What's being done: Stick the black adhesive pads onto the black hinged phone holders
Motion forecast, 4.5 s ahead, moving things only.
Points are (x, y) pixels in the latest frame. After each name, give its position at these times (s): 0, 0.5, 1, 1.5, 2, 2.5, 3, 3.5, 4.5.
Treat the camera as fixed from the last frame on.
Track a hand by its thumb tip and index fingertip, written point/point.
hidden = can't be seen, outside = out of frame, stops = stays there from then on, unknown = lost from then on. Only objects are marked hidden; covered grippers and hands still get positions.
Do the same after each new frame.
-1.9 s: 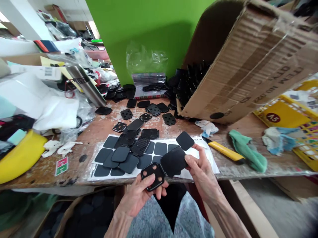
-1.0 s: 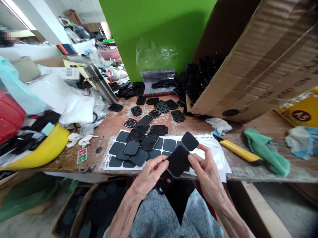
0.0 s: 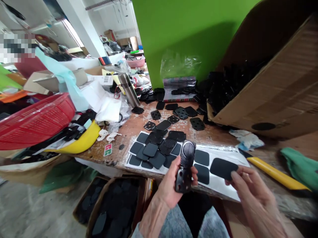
black hinged phone holder: (185, 167) (186, 161) stops
black adhesive pad: (224, 169) (215, 183) (202, 182) (193, 179) (192, 179) (192, 179) (191, 179) stops
left hand: (178, 156)/(192, 166) (178, 152)/(191, 154) (179, 152)/(195, 158) (181, 152)/(196, 159) (181, 153)/(197, 160) (180, 153)/(197, 160) (180, 154)/(195, 159) (181, 154)/(195, 158) (178, 152)/(191, 153)
right hand: (230, 173)/(232, 167) (230, 184)/(227, 182) (216, 182)/(212, 186) (207, 177)/(204, 184) (204, 176)/(203, 185) (205, 177)/(204, 185) (202, 177)/(201, 183) (201, 177)/(201, 183) (204, 179)/(197, 177)

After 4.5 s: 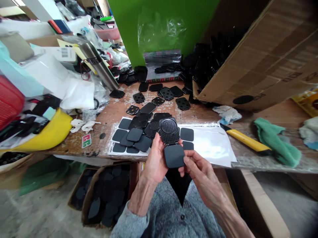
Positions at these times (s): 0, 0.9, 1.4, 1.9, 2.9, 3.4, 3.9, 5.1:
black hinged phone holder: (171, 141) (176, 150) (162, 140) (150, 131) hidden hidden hidden hidden
black adhesive pad: (174, 156) (176, 167) (161, 152) (149, 140) hidden hidden hidden hidden
bunch of padded black phone holders: (140, 133) (140, 133) (135, 134) (138, 138) (107, 215) (104, 200) (108, 202) hidden
left hand: (162, 134)/(175, 134) (170, 157)/(175, 149) (137, 128)/(130, 123) (143, 129)/(142, 128) (93, 209)/(96, 207) (96, 208)/(88, 206) (104, 200)/(98, 193) (109, 205)/(98, 201)
right hand: (187, 156)/(181, 155) (178, 158)/(177, 150) unknown

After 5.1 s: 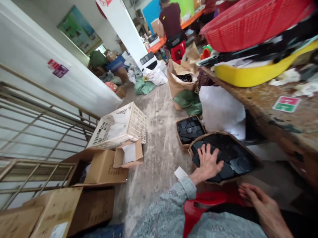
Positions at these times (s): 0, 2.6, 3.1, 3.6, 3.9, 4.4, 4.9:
padded black phone holder: hidden (194, 157) (200, 145) hidden hidden hidden hidden
left hand: (226, 164)/(220, 150) (189, 151)/(190, 153) (195, 141)/(195, 141) (213, 152)/(209, 142) (217, 160)/(213, 148) (218, 159)/(215, 147) (230, 149)/(228, 138)

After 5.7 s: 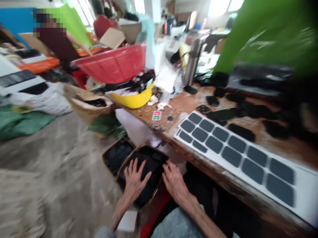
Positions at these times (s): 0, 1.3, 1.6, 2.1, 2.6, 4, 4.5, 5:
black hinged phone holder: (241, 132) (241, 132) (236, 128) (249, 135) (272, 155) (278, 181) outside outside
left hand: (147, 174)/(144, 163) (210, 140)/(205, 134) (226, 149)/(224, 142) (260, 125)/(248, 127) (300, 159)/(275, 142) (283, 174)/(286, 182) outside outside
right hand: (165, 173)/(162, 164) outside/(316, 192) (251, 137)/(249, 126) (272, 139)/(264, 135) (296, 164)/(289, 165) outside outside outside

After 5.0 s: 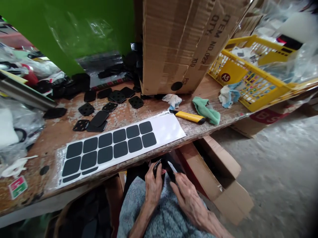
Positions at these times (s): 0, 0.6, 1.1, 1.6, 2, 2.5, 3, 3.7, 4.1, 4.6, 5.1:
black hinged phone holder: (164, 169) (208, 157) hidden hidden hidden hidden hidden hidden hidden hidden hidden
black hinged phone holder: (136, 102) (136, 102) (136, 102) (133, 102) (128, 113) (131, 140) (130, 147) (131, 148) (132, 148) (128, 149) (121, 151)
left hand: (162, 165)/(163, 163) (162, 170)/(163, 168) (162, 167)/(166, 169) (121, 142)/(127, 143) (102, 127)/(113, 122) (104, 139)/(121, 136) (108, 144)/(118, 135) (107, 150)/(118, 151) (108, 148)/(113, 145) (104, 149)/(108, 147) (101, 152)/(105, 149)
right hand: (175, 186)/(172, 176) (214, 162)/(210, 162) (195, 150)/(192, 150) (128, 107)/(129, 102) (123, 116)/(123, 108) (126, 132)/(124, 129) (133, 158)/(121, 147) (144, 138)/(145, 135) (147, 136)/(144, 131) (146, 137)/(143, 133) (142, 137)/(138, 121)

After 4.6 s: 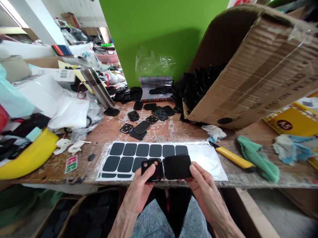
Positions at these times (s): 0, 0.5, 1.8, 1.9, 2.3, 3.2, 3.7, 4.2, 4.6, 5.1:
black hinged phone holder: (165, 169) (160, 169) (164, 174) (168, 167) (155, 171) (152, 156) (151, 158) (159, 135) stops
yellow utility knife: (234, 158) (234, 158) (234, 158) (234, 158) (235, 157) (172, 171) (173, 167) (210, 156) (232, 149) (247, 152)
black hinged phone holder: (160, 114) (160, 114) (160, 114) (160, 114) (160, 114) (160, 114) (160, 114) (160, 114) (162, 111) (179, 128)
left hand: (156, 164)/(157, 162) (153, 166)/(153, 163) (140, 162)/(155, 155) (143, 161)/(153, 151) (148, 153)/(155, 151) (160, 152)/(161, 141) (156, 157)/(162, 146) (172, 140)/(167, 132) (170, 111)/(160, 108) (183, 134)/(184, 116)
right hand: (194, 167)/(187, 159) (189, 165)/(189, 147) (182, 164)/(179, 171) (182, 164)/(178, 169) (227, 154)/(220, 146) (167, 177)/(162, 156) (173, 169)/(167, 157) unknown

